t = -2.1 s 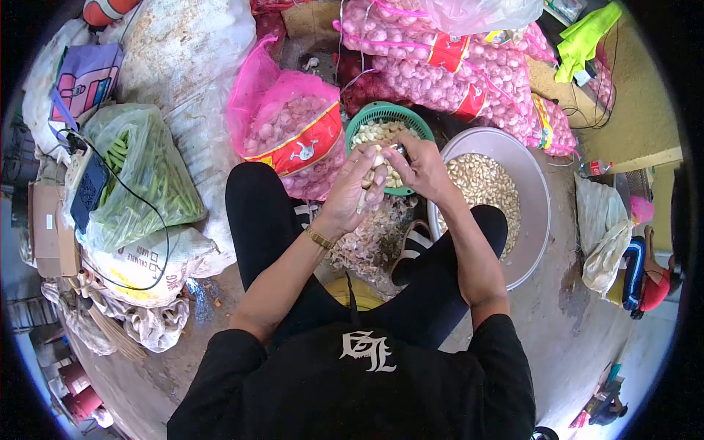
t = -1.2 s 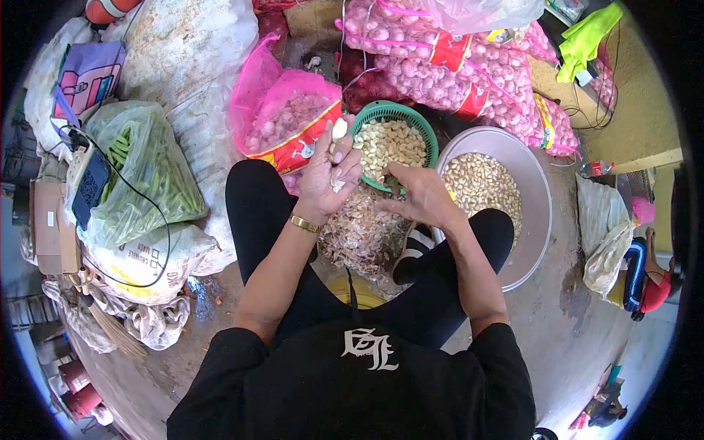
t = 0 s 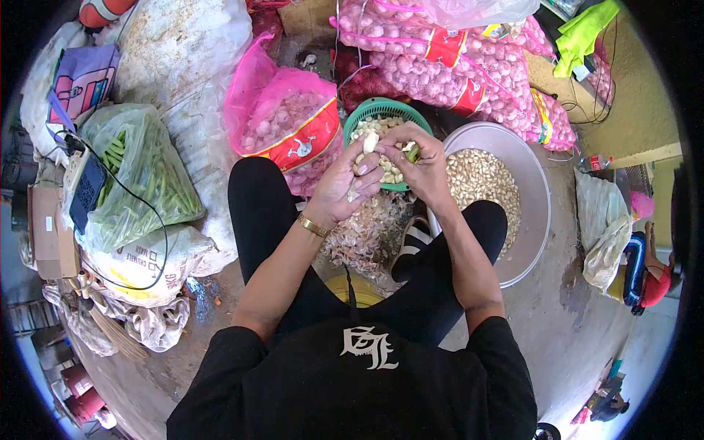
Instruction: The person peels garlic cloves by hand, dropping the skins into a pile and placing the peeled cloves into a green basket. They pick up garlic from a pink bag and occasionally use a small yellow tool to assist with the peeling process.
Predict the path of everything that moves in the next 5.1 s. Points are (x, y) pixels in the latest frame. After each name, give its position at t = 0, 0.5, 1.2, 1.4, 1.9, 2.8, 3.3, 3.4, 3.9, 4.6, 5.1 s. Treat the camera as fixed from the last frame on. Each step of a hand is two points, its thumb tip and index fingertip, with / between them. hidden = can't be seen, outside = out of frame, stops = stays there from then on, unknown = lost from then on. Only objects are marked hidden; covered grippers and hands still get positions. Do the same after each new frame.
small yellow-handled knife: (412, 152) (408, 185) (416, 157) (415, 157) (408, 157) (396, 157) (395, 154) (394, 153) (381, 156) (383, 160) (396, 167)
handful of garlic cloves: (368, 146) (351, 142) (373, 146) (371, 142) (350, 129) (369, 156) (374, 155) (374, 154) (367, 150) (371, 154) (362, 149)
left hand: (358, 138)/(375, 145) (345, 126)/(355, 138) (360, 134)/(382, 142) (365, 139)/(384, 141) (343, 127)/(363, 120) (368, 142)/(373, 167) (372, 141)/(375, 169) (370, 138)/(376, 168) (359, 134)/(359, 169) (367, 142)/(367, 168) (360, 132)/(370, 161)
right hand: (384, 151)/(386, 144) (387, 200)/(387, 190) (385, 153)/(385, 138) (383, 151)/(387, 135) (383, 152)/(389, 154) (375, 168)/(388, 151) (373, 169)/(391, 146) (373, 167)/(392, 146) (365, 168)/(387, 156) (371, 167)/(377, 158) (371, 172)/(389, 160)

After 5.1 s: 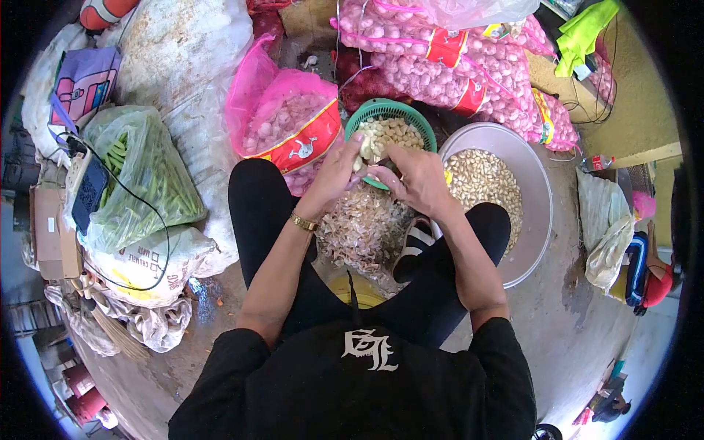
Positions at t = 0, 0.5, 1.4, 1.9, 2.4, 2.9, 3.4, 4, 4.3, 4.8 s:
small yellow-handled knife: (396, 168) (397, 182) (419, 154) (401, 143) (401, 145) (398, 145) (396, 150) (421, 203) (420, 207) (410, 180)
handful of garlic cloves: (363, 151) (371, 144) (380, 151) (373, 145) (377, 145) (377, 147) (377, 149) (377, 140) (379, 139) (371, 133)
left hand: (360, 133)/(371, 162) (364, 124)/(378, 157) (375, 142)/(384, 155) (366, 138)/(367, 163) (370, 137)/(371, 167) (370, 140)/(375, 159) (372, 144)/(375, 159) (371, 139)/(375, 150) (374, 139)/(382, 149) (363, 128)/(375, 137)
right hand: (371, 173)/(389, 161) (386, 194)/(396, 178) (395, 156)/(399, 144) (397, 147)/(404, 143) (387, 149)/(407, 150) (383, 151)/(406, 152) (383, 156)/(400, 154) (382, 146)/(389, 155) (385, 139)/(383, 160) (397, 181)/(408, 174)

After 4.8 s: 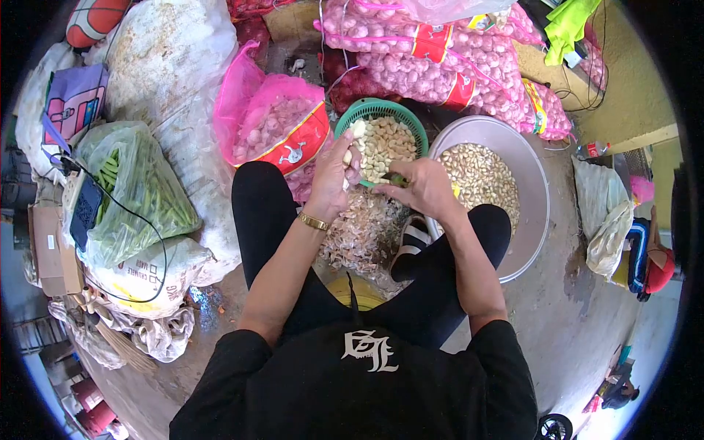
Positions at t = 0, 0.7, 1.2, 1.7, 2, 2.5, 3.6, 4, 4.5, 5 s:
small yellow-handled knife: (398, 180) (391, 163) (374, 153) (396, 197) (372, 154) (369, 153) (380, 174) (384, 156) (379, 175) (372, 189)
handful of garlic cloves: (355, 135) (361, 154) (344, 153) (338, 155) (345, 153) (351, 149) (335, 148) (368, 160) (340, 150) (331, 144)
left hand: (348, 131)/(360, 139) (353, 130)/(374, 146) (334, 139)/(357, 149) (333, 140)/(342, 153) (340, 139)/(351, 151) (347, 140)/(357, 149) (327, 135)/(344, 134) (357, 159)/(374, 160) (334, 145)/(345, 152) (322, 141)/(345, 138)
right hand: (385, 182)/(395, 175) (369, 163)/(372, 147) (351, 153)/(352, 147) (364, 143)/(364, 152) (354, 159)/(362, 152) (354, 161)/(367, 158) (361, 181)/(371, 175) (367, 159)/(371, 157) (361, 182)/(367, 176) (364, 200)/(368, 187)

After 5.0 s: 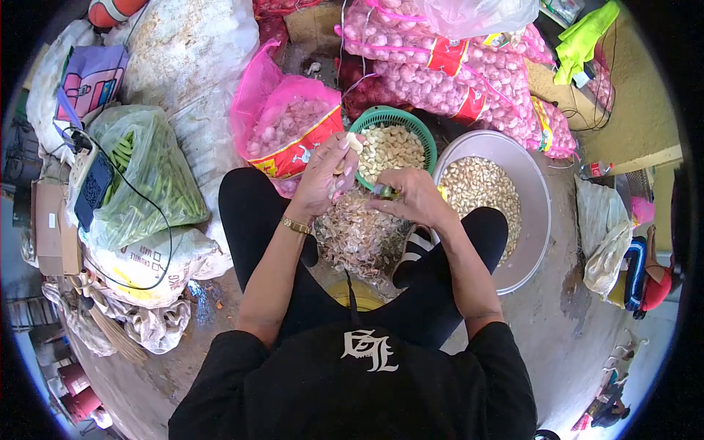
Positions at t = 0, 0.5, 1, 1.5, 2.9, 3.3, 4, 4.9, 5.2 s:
small yellow-handled knife: (386, 191) (406, 163) (407, 165) (409, 158) (398, 148) (396, 148) (402, 155) (409, 154) (410, 153)
handful of garlic cloves: (352, 144) (373, 149) (375, 156) (371, 150) stops
left hand: (345, 141)/(365, 140) (362, 144)/(377, 144) (367, 147)/(378, 149) (360, 144)/(374, 147) (368, 148)/(374, 152) (369, 149)/(375, 153) (372, 156)/(376, 138) (373, 157)/(379, 142) (367, 150)/(378, 148)
right hand: (378, 202)/(383, 190) (380, 156)/(378, 148) (382, 159)/(382, 152) (383, 155)/(382, 150) (383, 150)/(394, 144) (381, 150)/(396, 151) (388, 160)/(396, 161) (386, 145)/(385, 150) (385, 150)/(382, 152)

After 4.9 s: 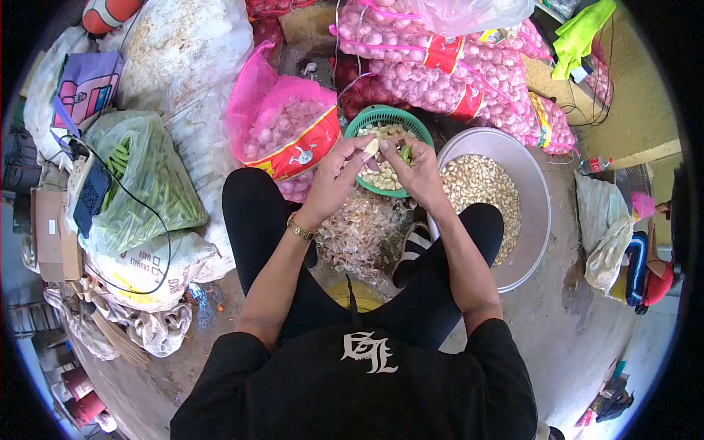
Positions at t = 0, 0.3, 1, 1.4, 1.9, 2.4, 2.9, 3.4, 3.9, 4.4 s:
small yellow-handled knife: (405, 154) (406, 153) (411, 152) (404, 153) (403, 153) (406, 164) (423, 202) (388, 148) (390, 149) (390, 154)
handful of garlic cloves: (371, 148) (366, 148) (368, 148) (370, 151) (373, 150) (358, 140) (364, 146) (368, 151) (372, 151) (372, 155)
left hand: (368, 158)/(374, 142) (362, 151)/(374, 149) (361, 147)/(376, 138) (364, 154)/(375, 144) (368, 153)/(380, 149) (355, 140)/(365, 133) (355, 145)/(366, 143) (359, 146)/(369, 151) (361, 145)/(370, 154) (367, 150)/(372, 160)
right hand: (381, 145)/(380, 151) (380, 151)/(377, 152) (383, 148)/(382, 143) (381, 155)/(385, 148) (390, 158)/(387, 144) (383, 168)/(388, 157) (383, 148)/(384, 146) (375, 158)/(382, 142) stops

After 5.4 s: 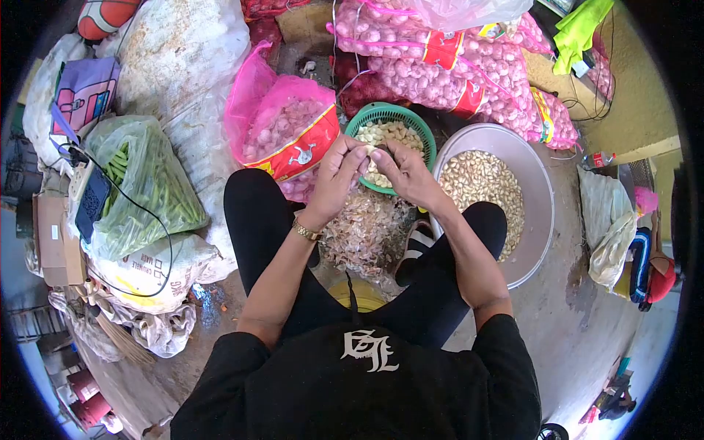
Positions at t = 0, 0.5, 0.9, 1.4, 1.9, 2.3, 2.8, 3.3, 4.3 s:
small yellow-handled knife: (385, 150) (383, 148) (394, 148) (401, 177) (392, 186) (400, 171) (406, 166) (402, 187) (416, 171)
handful of garlic cloves: (368, 151) (366, 150) (370, 148) (356, 139) (352, 140) (354, 139) (362, 145) (358, 152) (330, 181)
left hand: (363, 149)/(367, 157) (359, 149)/(363, 150) (360, 145)/(373, 143) (347, 138)/(363, 126) (345, 141)/(358, 127) (346, 141)/(360, 136) (350, 144)/(357, 145) (356, 151)/(356, 155) (336, 141)/(349, 140)
right hand: (372, 156)/(376, 159) (369, 154)/(373, 152) (377, 154)/(384, 146) (382, 185)/(385, 170) (383, 197)/(385, 182) (378, 174)/(387, 163) (371, 167)/(381, 152) (374, 152)/(368, 156) (419, 115)/(418, 120)

